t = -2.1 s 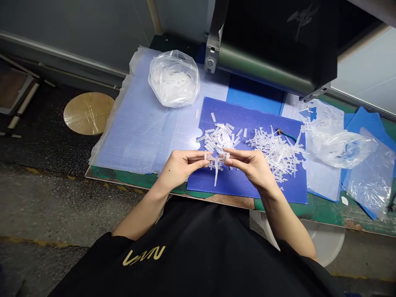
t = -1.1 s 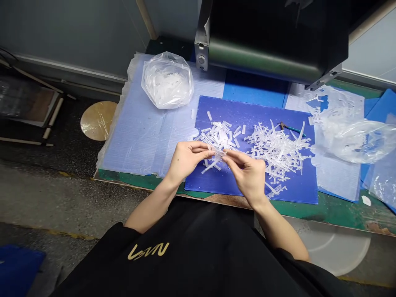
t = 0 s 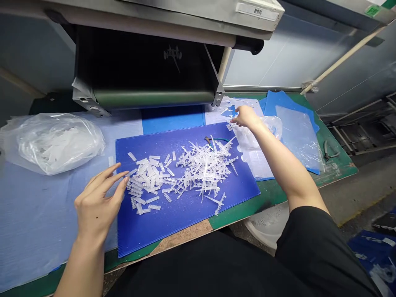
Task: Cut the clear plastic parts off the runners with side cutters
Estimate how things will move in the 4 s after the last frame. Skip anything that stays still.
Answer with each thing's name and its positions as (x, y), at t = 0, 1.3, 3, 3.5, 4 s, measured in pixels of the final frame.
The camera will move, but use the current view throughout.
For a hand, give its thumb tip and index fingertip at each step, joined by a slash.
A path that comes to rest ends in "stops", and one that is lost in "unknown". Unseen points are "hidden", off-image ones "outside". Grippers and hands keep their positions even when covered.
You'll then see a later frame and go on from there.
clear plastic runner: (231, 125) (132, 194) hidden hidden hidden
clear plastic runner: hidden hidden (254, 96) (143, 199) (128, 200)
left hand: (129, 181)/(132, 170) (114, 207)/(120, 197) (131, 180)/(129, 167) (131, 208)/(137, 195) (114, 214)/(120, 202)
right hand: (230, 110)/(233, 110) (136, 191)/(138, 182) (252, 92)/(253, 101) (148, 196)/(132, 176) (131, 198)/(132, 192)

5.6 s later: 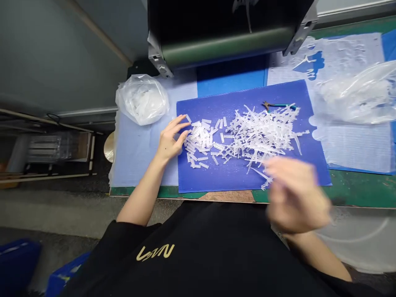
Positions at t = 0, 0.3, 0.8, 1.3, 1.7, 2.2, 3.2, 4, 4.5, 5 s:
pile of small comb-shaped plastic parts: (200, 139) (204, 143) (203, 145) (197, 150) (189, 141) (180, 142) (170, 136) (170, 135) (172, 135) (168, 139)
clear plastic runner: (246, 6) (246, 6) (246, 6) (246, 6) (246, 6) (246, 6) (246, 6) (246, 6) (238, 77) (159, 132)
left hand: (190, 133)/(192, 125) (199, 134)/(203, 118) (222, 129)/(232, 125) (191, 138)/(199, 138) (161, 125)/(175, 119) (174, 130)/(180, 118) (161, 147)/(157, 126) (179, 170)/(180, 153) (168, 158)/(173, 141) (145, 136)/(158, 130)

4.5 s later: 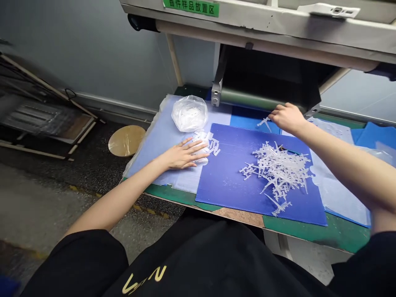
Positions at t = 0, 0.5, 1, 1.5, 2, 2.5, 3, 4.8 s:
teal-handled side cutters: (288, 150) (288, 150) (288, 150) (288, 150) (288, 150) (288, 150) hidden (373, 127)
tangled heap of plastic runners: (280, 170) (280, 170) (280, 170) (280, 170) (280, 170) (280, 170) (281, 166) (290, 162)
clear plastic runner: (265, 122) (208, 142) (204, 150) (198, 141) (213, 142) hidden hidden hidden
left hand: (196, 164)/(206, 152) (204, 142)/(206, 140) (199, 156)/(199, 151) (192, 141)/(193, 142) (199, 148)/(197, 145) (244, 189)/(245, 149) (264, 200)/(273, 163) (250, 163)/(244, 161)
right hand: (265, 120)/(266, 117) (210, 144)/(211, 141) (205, 145)/(208, 145) (198, 138)/(200, 136) (213, 143)/(212, 142) (319, 175)/(323, 163) (274, 198)/(311, 182) (387, 135)/(378, 147)

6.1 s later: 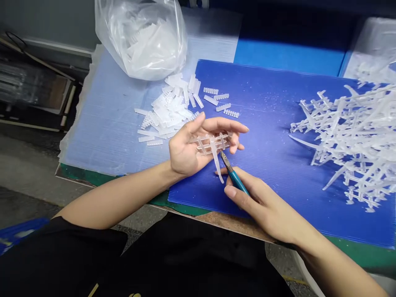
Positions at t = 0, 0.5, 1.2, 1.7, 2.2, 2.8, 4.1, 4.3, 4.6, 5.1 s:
teal-handled side cutters: (234, 176) (231, 178) (233, 172) (242, 168) (239, 171) (240, 171) (277, 158) (275, 150) (236, 177) (233, 183)
clear plastic runner: (213, 145) (214, 154) (217, 150) (223, 149) (224, 149) (225, 152) (236, 174) (230, 170) (208, 139) (216, 145)
left hand: (193, 99)/(243, 128) (213, 135)/(251, 143) (222, 133)/(251, 143) (228, 136)/(257, 131) (228, 140)/(260, 132) (229, 147)/(260, 136) (259, 192)/(282, 157) (229, 160)/(279, 149) (194, 103)/(246, 121) (219, 124)/(253, 127)
right hand: (223, 187)/(217, 184) (223, 188)/(212, 179) (226, 179)/(227, 192) (238, 179)/(226, 165) (238, 182)/(226, 161) (239, 177)/(225, 178) (245, 154)/(259, 154) (247, 154)/(252, 156) (224, 188)/(223, 191) (223, 195)/(221, 196)

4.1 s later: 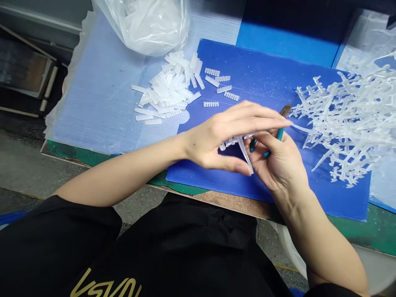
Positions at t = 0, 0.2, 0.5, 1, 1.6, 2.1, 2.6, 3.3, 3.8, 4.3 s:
teal-handled side cutters: (276, 132) (275, 125) (236, 150) (233, 157) (225, 160) (225, 159) (225, 156) (231, 156) (228, 158) (230, 150)
clear plastic runner: (239, 141) (236, 130) (213, 107) (220, 114) (227, 129) (227, 131) (227, 128) (226, 125) (227, 132) (228, 127)
left hand: (263, 149)/(282, 126) (240, 107)/(281, 113) (201, 64)/(250, 90) (225, 91)/(256, 98) (235, 106)/(264, 120) (234, 113)/(265, 122) (234, 110)/(267, 120) (235, 104)/(262, 115) (238, 112)/(266, 129) (238, 108)/(268, 124)
right hand: (247, 128)/(259, 129) (248, 127)/(252, 132) (225, 158)/(224, 165) (224, 166)/(221, 171) (215, 166)/(214, 176) (217, 168)/(213, 175) (220, 159)/(216, 176) (223, 164)/(208, 144) (219, 175)/(221, 181) (228, 155)/(211, 163)

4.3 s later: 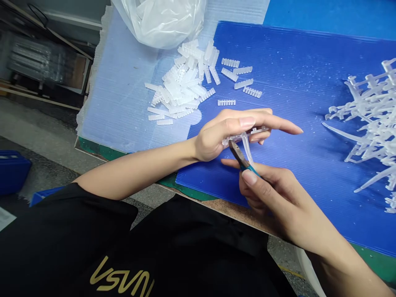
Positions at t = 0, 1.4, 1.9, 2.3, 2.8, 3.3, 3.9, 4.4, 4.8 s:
teal-handled side cutters: (244, 163) hidden hidden outside (309, 118) (262, 150) (231, 172) stops
clear plastic runner: hidden outside outside outside (253, 150) (228, 115) (232, 139) (229, 145) (230, 131)
left hand: (259, 115)/(299, 133) (287, 169)/(321, 128) outside/(383, 100) (380, 197)/(363, 181) (263, 72)/(303, 123) (207, 46)/(268, 86) (226, 57)/(277, 135) (230, 60)/(275, 143) (190, 53)/(264, 113)

